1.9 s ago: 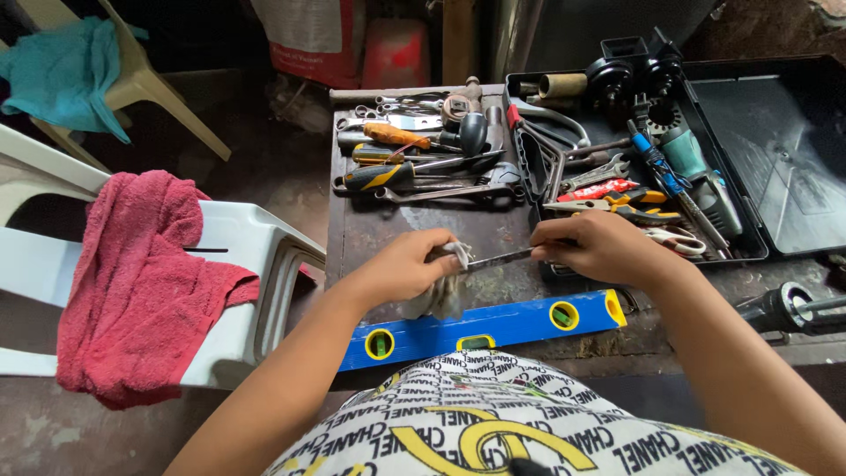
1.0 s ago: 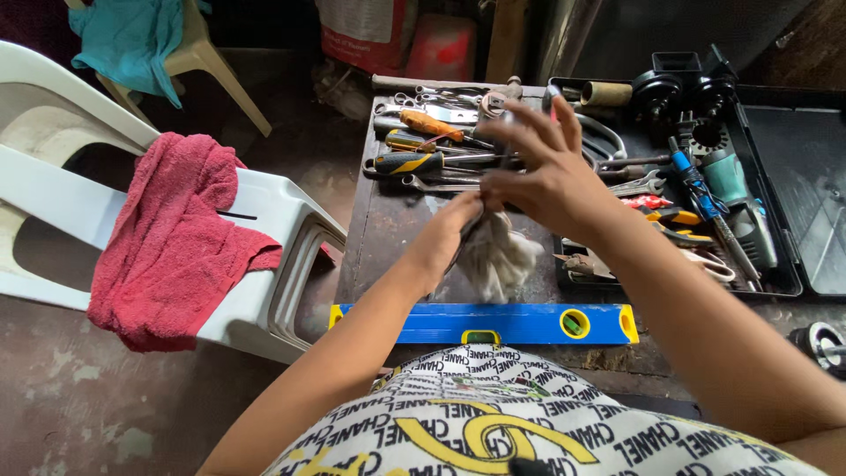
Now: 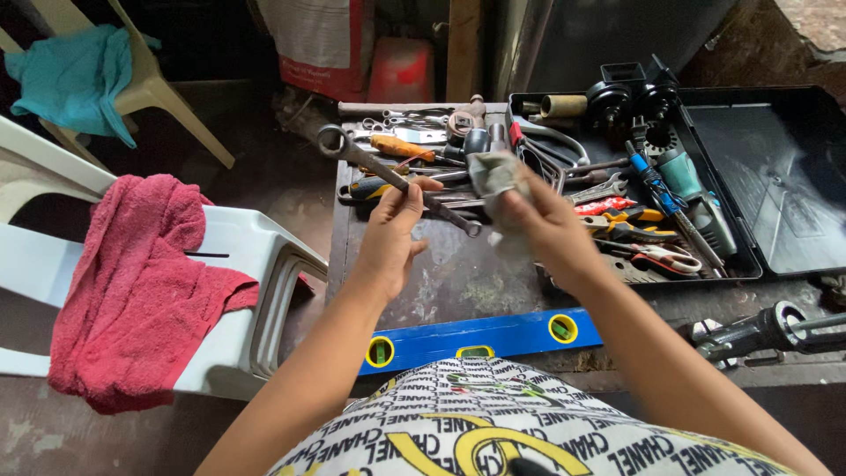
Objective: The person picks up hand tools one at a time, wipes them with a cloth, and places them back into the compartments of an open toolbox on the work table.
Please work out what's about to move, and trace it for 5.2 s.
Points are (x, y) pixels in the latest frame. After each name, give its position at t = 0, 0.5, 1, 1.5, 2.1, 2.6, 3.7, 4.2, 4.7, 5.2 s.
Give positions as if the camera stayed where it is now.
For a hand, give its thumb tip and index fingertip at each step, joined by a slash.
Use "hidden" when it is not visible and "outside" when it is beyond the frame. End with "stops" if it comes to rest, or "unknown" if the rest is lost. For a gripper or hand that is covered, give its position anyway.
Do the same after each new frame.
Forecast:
dirty white cloth: (498, 188) (435, 225) (455, 216) (480, 233) (514, 167) (499, 232) (449, 285) stops
long double-ended ring wrench: (397, 178) (387, 156) (397, 147) (355, 148) (513, 225) (412, 199) (619, 98) (611, 107) (602, 118) (592, 116)
left hand: (414, 187)/(434, 189) (387, 168)/(410, 161) (409, 173)/(426, 158) (385, 172)/(403, 172) (454, 278)/(457, 294) (352, 242)/(363, 261) (472, 182)/(467, 175) (469, 190)/(470, 192) (464, 193)/(468, 197) (444, 201)/(448, 205)
right hand: (508, 201)/(500, 184) (433, 247)/(430, 227) (456, 234)/(461, 229) (506, 191)/(474, 192) (556, 140)/(523, 172) (517, 182)/(494, 195) (637, 114)/(620, 105) (612, 122)/(606, 118) (605, 137)/(609, 130) (588, 130)/(595, 120)

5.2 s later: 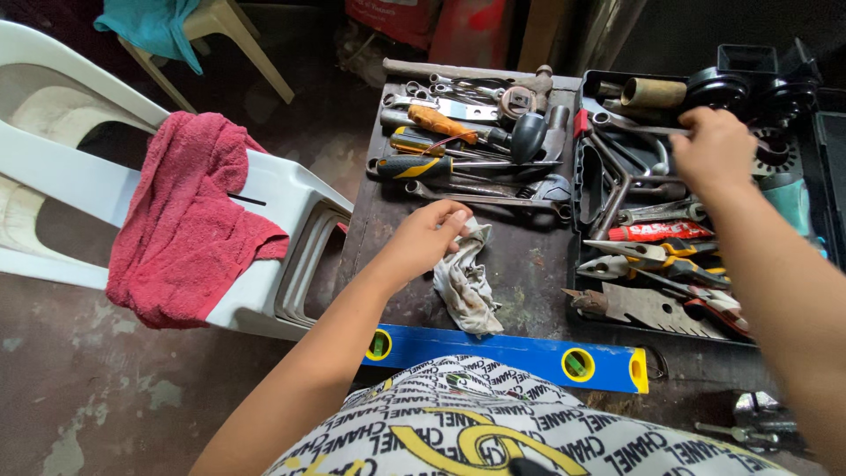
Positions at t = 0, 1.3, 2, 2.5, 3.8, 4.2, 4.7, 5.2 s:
dirty white cloth: (467, 283) (467, 283) (476, 199) (550, 192) (588, 166) (544, 183) (492, 156) (442, 239)
long double-ended ring wrench: (486, 200) (435, 216) (426, 175) (520, 222) (492, 208) (509, 225) (522, 153) (409, 208)
left hand: (464, 217)/(470, 217) (408, 244)/(408, 234) (394, 232)/(397, 230) (488, 256)/(502, 237) (425, 260)/(419, 257) (457, 278)/(454, 270) (445, 229)/(446, 247) (389, 193)/(416, 193)
right hand: (672, 136)/(686, 124) (421, 250)/(418, 235) (503, 195)/(481, 180) (634, 158)/(552, 159) (627, 144)/(569, 123) (588, 138)/(530, 158) (550, 150)/(489, 146) (404, 242)/(409, 253)

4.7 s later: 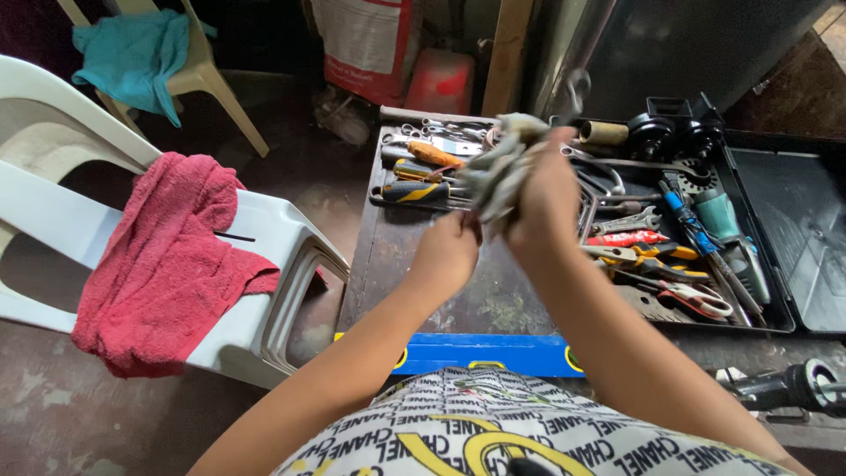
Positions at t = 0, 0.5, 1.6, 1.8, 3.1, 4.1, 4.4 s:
dirty white cloth: (500, 169) (455, 244) (500, 261) (473, 293) stops
long double-ended ring wrench: (531, 159) (441, 202) (399, 203) (399, 194) (646, 148) (635, 150) (635, 150)
left hand: (471, 221)/(469, 241) (439, 176)/(456, 182) (355, 173)/(370, 185) (354, 169)/(371, 180) (464, 212)/(475, 218) (416, 218)/(430, 223) (382, 226)/(397, 231)
right hand: (565, 143)/(514, 144) (445, 225)/(445, 238) (522, 211)/(497, 234) (498, 230)/(497, 219) (649, 156)/(658, 162) (515, 187)/(507, 178) (468, 205)/(460, 186)

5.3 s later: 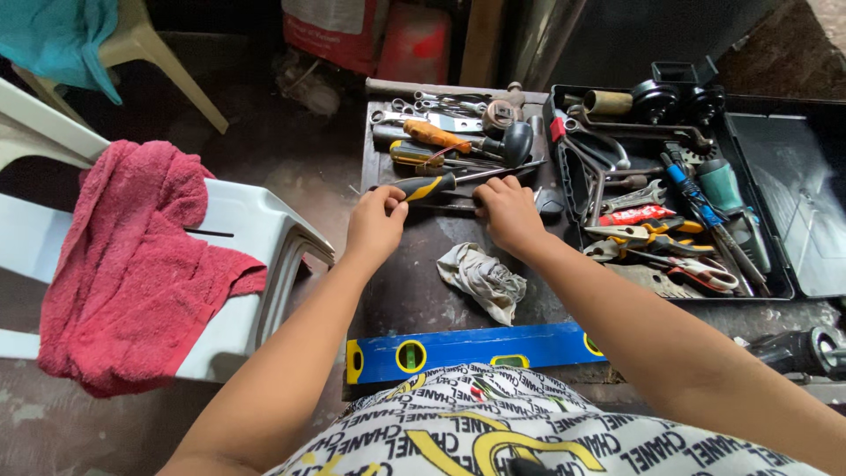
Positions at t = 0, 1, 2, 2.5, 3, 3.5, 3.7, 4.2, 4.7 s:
dirty white cloth: (482, 280) (482, 280) (591, 181) (512, 199) (563, 224) (559, 184) (613, 170) (545, 178) (525, 212)
large adjustable wrench: (456, 208) (453, 239) (441, 211) (445, 240) (472, 222) (526, 202) (558, 219) (534, 167) (538, 144)
left hand: (405, 207)/(402, 196) (441, 245)/(418, 236) (418, 241)/(378, 245) (423, 264)/(389, 249) (434, 254)/(400, 249) (514, 248)/(482, 242) (533, 267)/(507, 268) (478, 221)/(469, 255) (471, 166)/(478, 171)
right hand: (482, 213)/(477, 199) (489, 248)/(470, 227) (570, 192)/(584, 170) (517, 186)/(530, 190) (591, 209)/(564, 187) (600, 159)/(578, 155) (649, 137)/(628, 140) (566, 156)/(548, 150) (510, 212)/(520, 190)

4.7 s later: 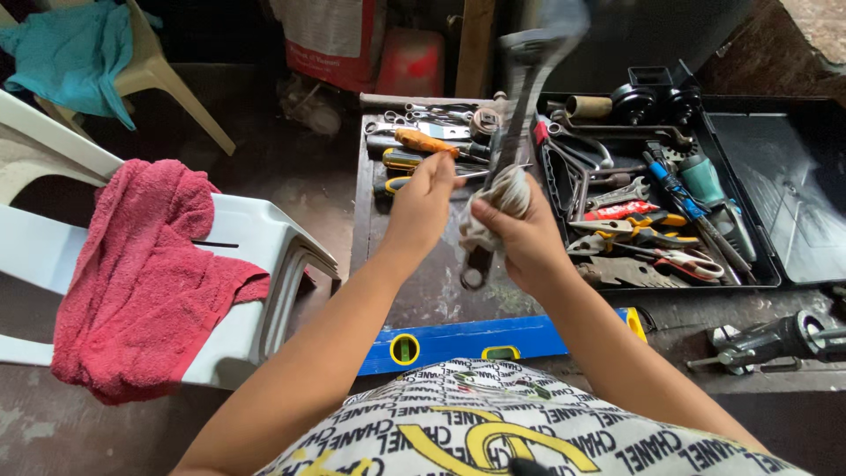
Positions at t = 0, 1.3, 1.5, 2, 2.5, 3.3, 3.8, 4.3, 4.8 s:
dirty white cloth: (497, 205) (459, 253) stops
large adjustable wrench: (512, 143) (466, 150) (555, 205) (664, 246) (663, 236) (668, 225) (660, 223) (654, 230) (652, 224)
left hand: (442, 163)/(452, 169) (449, 164)/(449, 180) (536, 211)/(528, 224) (600, 254)/(587, 239) (618, 240)/(600, 230) (622, 239)/(610, 223) (599, 216)/(607, 209) (543, 229)/(549, 220) (410, 209)/(412, 200)
right hand: (478, 203)/(488, 183) (504, 216)/(493, 210) (603, 198)/(588, 203) (725, 251)/(713, 251) (724, 249)/(702, 256) (749, 242)/(723, 261) (691, 229)/(708, 208) (680, 226)/(711, 205) (444, 292)/(425, 251)

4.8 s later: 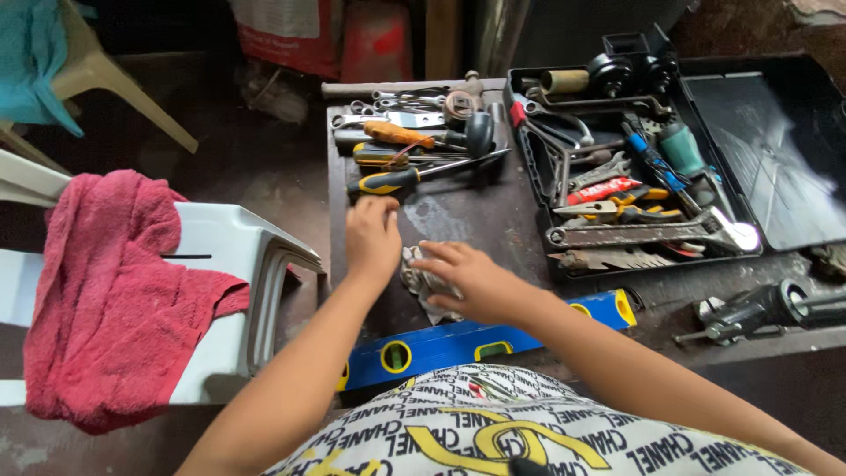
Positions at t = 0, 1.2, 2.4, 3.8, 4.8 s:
black turn-signal lamp with wires: (478, 134) (466, 138) (596, 177) (525, 85) (687, 103)
left hand: (393, 216)/(394, 206) (394, 147)/(390, 128) (533, 240)/(538, 247) (477, 218)/(479, 228) (479, 223)/(479, 234)
right hand: (435, 304)/(413, 264) (456, 157)/(455, 114) (619, 179)/(611, 171) (532, 103)/(530, 75) (683, 110)/(682, 106)

